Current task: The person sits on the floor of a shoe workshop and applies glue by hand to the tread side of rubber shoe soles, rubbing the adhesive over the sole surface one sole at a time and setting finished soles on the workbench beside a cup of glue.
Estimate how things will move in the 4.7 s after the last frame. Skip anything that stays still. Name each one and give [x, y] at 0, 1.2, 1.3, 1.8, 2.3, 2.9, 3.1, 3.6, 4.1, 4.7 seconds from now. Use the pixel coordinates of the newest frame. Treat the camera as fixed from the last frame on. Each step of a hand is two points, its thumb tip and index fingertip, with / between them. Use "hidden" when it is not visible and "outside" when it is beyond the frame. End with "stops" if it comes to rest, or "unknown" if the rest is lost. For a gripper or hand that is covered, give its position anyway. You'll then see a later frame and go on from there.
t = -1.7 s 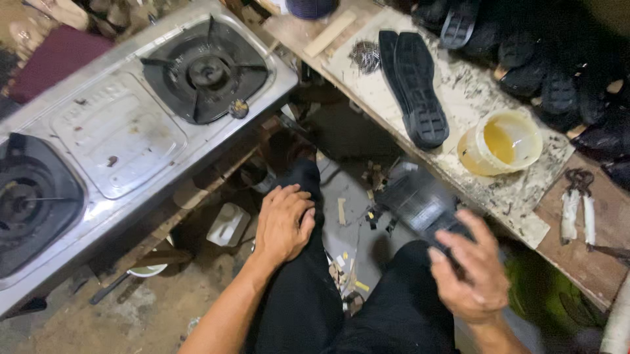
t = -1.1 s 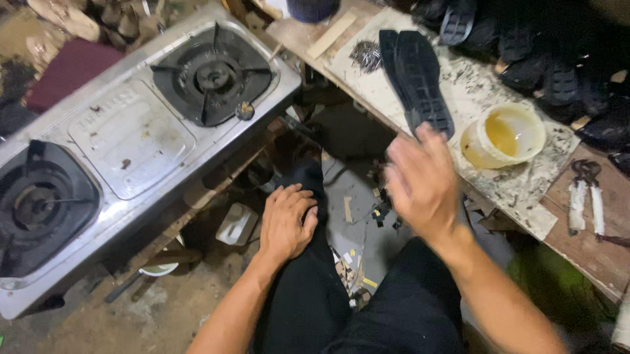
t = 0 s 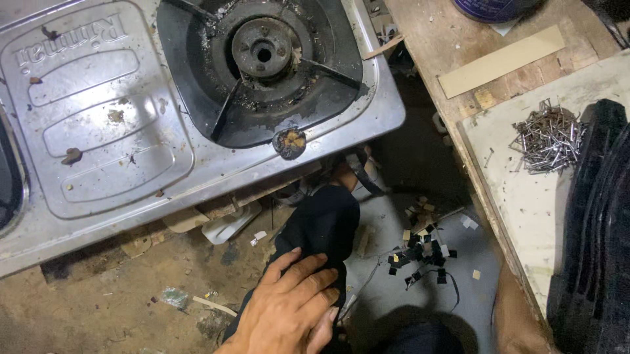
small stack of black rubber soles: hidden hidden hidden hidden hidden hidden hidden hidden [430, 251] outside
left hand: [330, 317]/[334, 295] [320, 322]/[324, 297] [319, 322]/[325, 298] [313, 314]/[323, 297] [324, 314]/[320, 299] [327, 312]/[324, 303] [322, 294]/[321, 301] [326, 299]/[330, 300] [319, 309]/[324, 290] outside

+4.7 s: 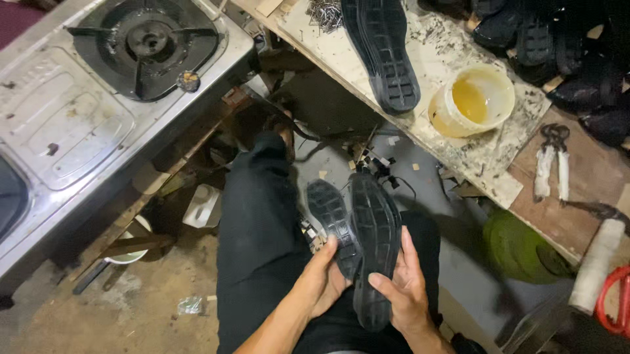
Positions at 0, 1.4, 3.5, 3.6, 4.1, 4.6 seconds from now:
small stack of black rubber soles: [362, 241] [331, 265] [392, 56] [398, 56] [408, 74] [408, 74]
black rubber shoe sole: hidden hidden hidden hidden [401, 128] [313, 256]
left hand: [333, 240]/[357, 235] [336, 263]/[334, 238] outside outside [306, 251]/[316, 220] [316, 251]/[328, 257]
right hand: [374, 275]/[402, 226] [368, 311]/[376, 288] [381, 110]/[401, 72] [381, 113]/[403, 79] [384, 190]/[396, 172] [408, 277]/[415, 248]

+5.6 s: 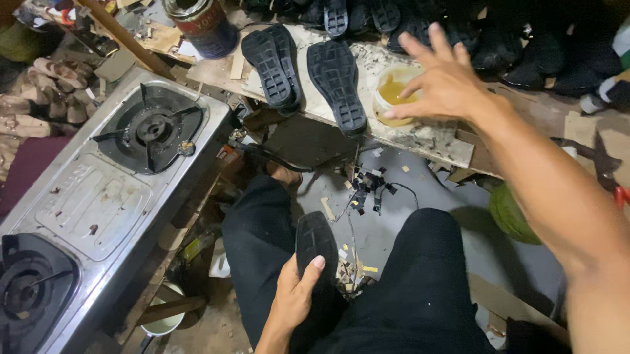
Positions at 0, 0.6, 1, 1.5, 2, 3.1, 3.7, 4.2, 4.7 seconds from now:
black rubber shoe sole: [317, 258] [337, 257] [335, 256] [322, 244] [325, 259] [305, 232] [358, 263] [325, 250] [335, 257]
left hand: [316, 259]/[323, 246] [332, 251]/[344, 238] [329, 247]/[339, 235] [311, 234]/[320, 218] [324, 267]/[330, 249] [317, 244]/[310, 225] [338, 295]/[351, 260] [328, 264]/[330, 237] [335, 263]/[341, 234]
right hand: [396, 121]/[406, 96] [376, 229]/[355, 216] [374, 241]/[356, 236] [354, 272]/[346, 240] [361, 267]/[338, 259] [368, 267]/[353, 257] [371, 236]/[356, 195] [384, 129]/[396, 92] [387, 215]/[375, 196]

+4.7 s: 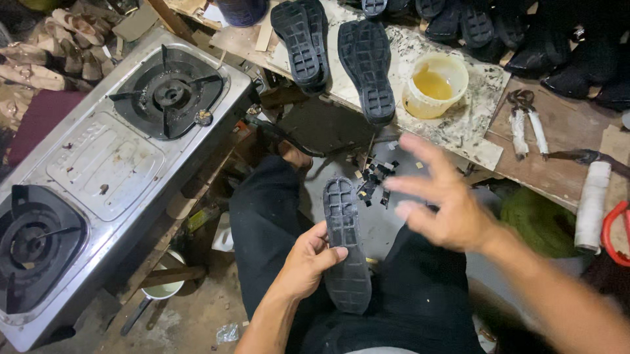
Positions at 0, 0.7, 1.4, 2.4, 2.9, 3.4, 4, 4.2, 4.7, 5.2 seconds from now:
black rubber shoe sole: [345, 246] [350, 256] [342, 255] [315, 218] [340, 240] [358, 306] [401, 194] hidden hidden hidden
left hand: [345, 253]/[353, 224] [349, 260]/[356, 233] [341, 270]/[349, 233] [334, 240]/[321, 202] [341, 263]/[348, 230] [331, 326]/[358, 309] [261, 226]/[267, 211] [272, 240]/[281, 236] [275, 221]/[282, 204] [279, 213]/[278, 207]
right hand: [406, 210]/[395, 190] [384, 260]/[367, 257] [375, 257]/[355, 245] [386, 255]/[362, 253] [390, 272]/[366, 253] [403, 282]/[366, 248] [425, 221]/[435, 189] [450, 180]/[469, 165] [467, 119]/[482, 101] [465, 143]/[470, 129]

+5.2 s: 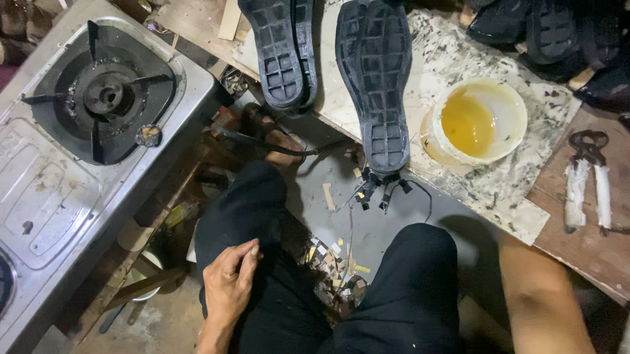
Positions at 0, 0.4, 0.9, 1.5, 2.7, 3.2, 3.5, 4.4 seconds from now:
black rubber shoe sole: hidden hidden [361, 86] [346, 130] [299, 334] [310, 346] outside [283, 319]
left hand: [254, 250]/[254, 241] [249, 246]/[241, 266] [251, 262]/[256, 252] [260, 272]/[270, 247] [287, 328]/[309, 299] outside/[317, 306] outside/[328, 321] [248, 297]/[272, 262]
right hand: [487, 151]/[496, 133] [412, 225]/[408, 207] [355, 161]/[351, 137] [362, 221]/[354, 199] [372, 342]/[348, 322] outside/[327, 318] outside/[303, 340] outside/[318, 311]

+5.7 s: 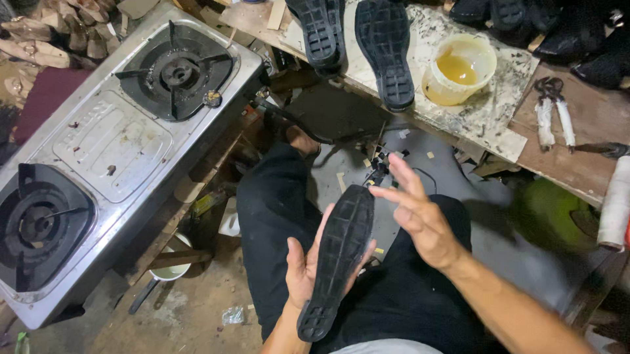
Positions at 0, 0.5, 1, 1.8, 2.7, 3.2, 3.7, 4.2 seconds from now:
black rubber shoe sole: [338, 260] [347, 268] [334, 263] [327, 257] [325, 261] [320, 256] [334, 261] [333, 256]
left hand: [285, 238]/[336, 205] [292, 231]/[355, 214] [282, 228]/[343, 204] [265, 232]/[335, 203] [265, 231]/[325, 203] [257, 227]/[317, 196] [266, 215]/[327, 184] [312, 215]/[330, 186]
right hand: [403, 210]/[377, 190] [356, 262]/[342, 232] [351, 283]/[341, 258] [452, 102]/[456, 104] [399, 147]/[410, 132] [468, 70]/[472, 74] [371, 256]/[353, 237] [361, 250]/[349, 231]

